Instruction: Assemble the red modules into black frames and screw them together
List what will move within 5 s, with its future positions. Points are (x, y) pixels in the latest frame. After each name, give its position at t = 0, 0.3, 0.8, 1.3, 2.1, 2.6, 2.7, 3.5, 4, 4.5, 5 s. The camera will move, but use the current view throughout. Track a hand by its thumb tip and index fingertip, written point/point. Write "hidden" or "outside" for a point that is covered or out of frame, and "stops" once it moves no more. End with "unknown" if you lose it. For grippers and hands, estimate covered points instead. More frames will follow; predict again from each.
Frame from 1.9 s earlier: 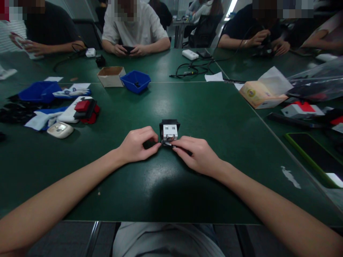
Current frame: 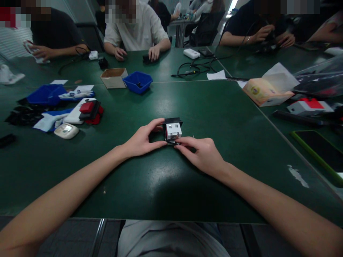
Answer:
white and red module with black frame: (173, 131) (174, 130) (175, 130) (175, 130) (175, 133) (175, 135) (175, 136) (171, 133) (166, 129) (164, 126) (164, 126)
small screwdriver: hidden (199, 162) (199, 162) (199, 162) (199, 162) (199, 162) (199, 162) (195, 152) (200, 127) (194, 135) (198, 131)
left hand: (166, 145)/(168, 120) (168, 145)/(168, 120) (169, 145)/(168, 121) (170, 145)/(169, 121) (174, 146)/(171, 120) (179, 138)/(173, 125) (183, 142)/(175, 126) (177, 134)/(172, 126) (175, 130)/(166, 123) (171, 126)/(162, 120) (171, 127)/(163, 120)
right hand: (178, 147)/(173, 143) (179, 146)/(176, 142) (181, 143)/(181, 135) (182, 140)/(181, 131) (179, 145)/(181, 127) (180, 141)/(180, 128) (180, 140)/(180, 128) (194, 161)/(186, 145) (209, 138)/(198, 131) (204, 145)/(192, 140) (206, 137)/(200, 129)

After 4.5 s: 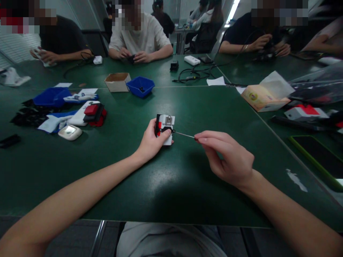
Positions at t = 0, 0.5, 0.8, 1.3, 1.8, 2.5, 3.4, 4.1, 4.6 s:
small screwdriver: (196, 138) (200, 134) (201, 132) (202, 133) (196, 142) (198, 141) stops
right hand: (205, 148)/(194, 143) (207, 141)/(201, 133) (208, 139)/(205, 129) (208, 140)/(205, 129) (198, 147)/(195, 143) (202, 146)/(194, 140) (198, 145)/(198, 144) stops

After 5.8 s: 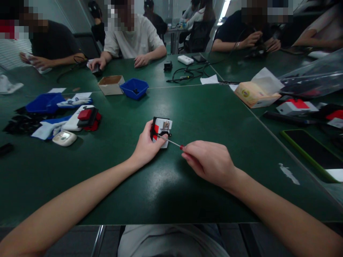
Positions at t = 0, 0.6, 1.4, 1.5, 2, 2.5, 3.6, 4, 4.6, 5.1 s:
white and red module with black frame: (162, 131) (161, 131) (160, 130) (160, 130) (160, 130) (160, 130) (160, 131) (160, 131) (158, 129) (128, 100)
small screwdriver: (182, 148) (181, 148) (179, 145) (182, 143) (181, 142) (179, 144) (179, 147) (180, 146) (176, 145) (173, 150)
left hand: (167, 135)/(161, 123) (168, 135)/(160, 123) (166, 133)/(159, 123) (166, 133)/(159, 122) (166, 133)/(159, 123) (166, 133)/(160, 124) (166, 134)/(159, 123) (166, 134)/(160, 123) (164, 131)/(159, 124) (134, 109)/(126, 93)
right hand: (184, 155)/(181, 154) (184, 154)/(180, 151) (182, 153)/(182, 149) (182, 153)/(185, 147) (182, 151)/(185, 147) (180, 153)/(182, 147) (182, 155)/(181, 149) (181, 153)/(181, 149) (178, 152)/(179, 147) (175, 155)/(176, 155)

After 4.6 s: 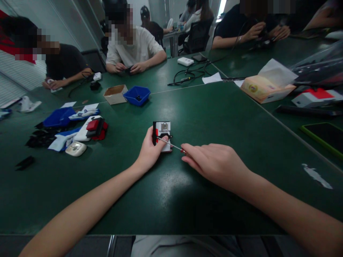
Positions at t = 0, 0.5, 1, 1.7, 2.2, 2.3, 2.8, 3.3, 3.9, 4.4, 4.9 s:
white and red module with black frame: (162, 135) (132, 108) (116, 106) (114, 110) stops
small screwdriver: (182, 151) (179, 155) (178, 157) (179, 157) (186, 127) (186, 129) (185, 137) (189, 133) (182, 159) (185, 149) (184, 150)
black rectangular frame: (98, 128) (98, 128) hidden hidden (101, 122) (103, 123) (111, 126) (132, 126) (174, 155) (187, 152) (187, 152)
red module: (97, 130) (97, 130) (97, 130) (97, 130) (97, 130) (97, 130) (97, 130) (97, 130) (97, 130) (97, 130) (108, 131)
left hand: (169, 136)/(163, 129) (138, 116)/(129, 101) (129, 114)/(114, 103) (120, 114)/(106, 108) (110, 122)/(102, 116) (110, 123)/(101, 116) (117, 126)/(110, 120) (135, 128)/(132, 114) (171, 145)/(172, 141) (156, 139)/(156, 130) (116, 129)/(105, 124)
right hand: (184, 158)/(185, 151) (182, 160)/(183, 159) (180, 163)/(182, 161) (181, 162)/(182, 160) (187, 131)/(185, 130) (186, 132)/(185, 131) (186, 140)/(185, 138) (190, 136)/(188, 134) (182, 158)/(178, 155) (185, 149)/(188, 151) (185, 150)/(188, 152)

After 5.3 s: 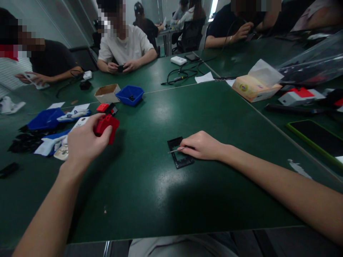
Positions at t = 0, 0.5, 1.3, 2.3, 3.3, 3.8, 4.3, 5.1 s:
small screwdriver: (179, 149) (182, 143) (184, 144) (184, 128) (182, 137) (182, 137) (189, 142) (189, 142)
black rectangular frame: (180, 153) (180, 153) (180, 153) (180, 153) (180, 153) (180, 153) (182, 142) (186, 121)
red module: (107, 128) (153, 152) (166, 154) (166, 154) (163, 154) stops
small black bracket: hidden (101, 139) hidden (152, 158) stops
left hand: (113, 128)/(104, 116) (164, 165)/(161, 136) (110, 130)/(107, 127) (157, 158)/(155, 137) (168, 170)/(165, 141) (168, 171)/(167, 141) (167, 174)/(165, 143) (166, 173)/(165, 144)
right hand: (180, 150)/(182, 152) (180, 147)/(186, 153) (181, 148)/(191, 153) (184, 131)/(185, 135) (178, 143)/(179, 143) (183, 141)/(184, 143) (184, 129)/(186, 127) (195, 126)/(194, 119)

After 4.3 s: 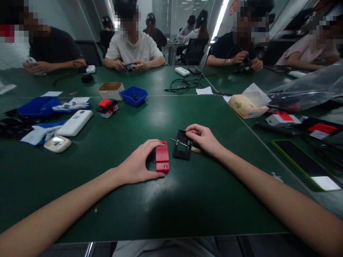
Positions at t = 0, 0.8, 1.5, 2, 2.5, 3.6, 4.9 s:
black rectangular frame: (183, 145) (189, 126) (189, 128) (188, 129) (170, 151) (164, 155) (164, 154)
left hand: (164, 176)/(165, 145) (163, 174)/(165, 146) (164, 174)/(162, 143) (161, 173)/(161, 143) (161, 172)/(155, 132) (164, 173)/(159, 136) (161, 173)/(158, 135)
right hand: (184, 135)/(185, 133) (194, 132)/(193, 126) (194, 123)/(190, 125) (194, 123)/(190, 127) (172, 162)/(166, 149) (161, 176)/(158, 153) (167, 166)/(161, 148)

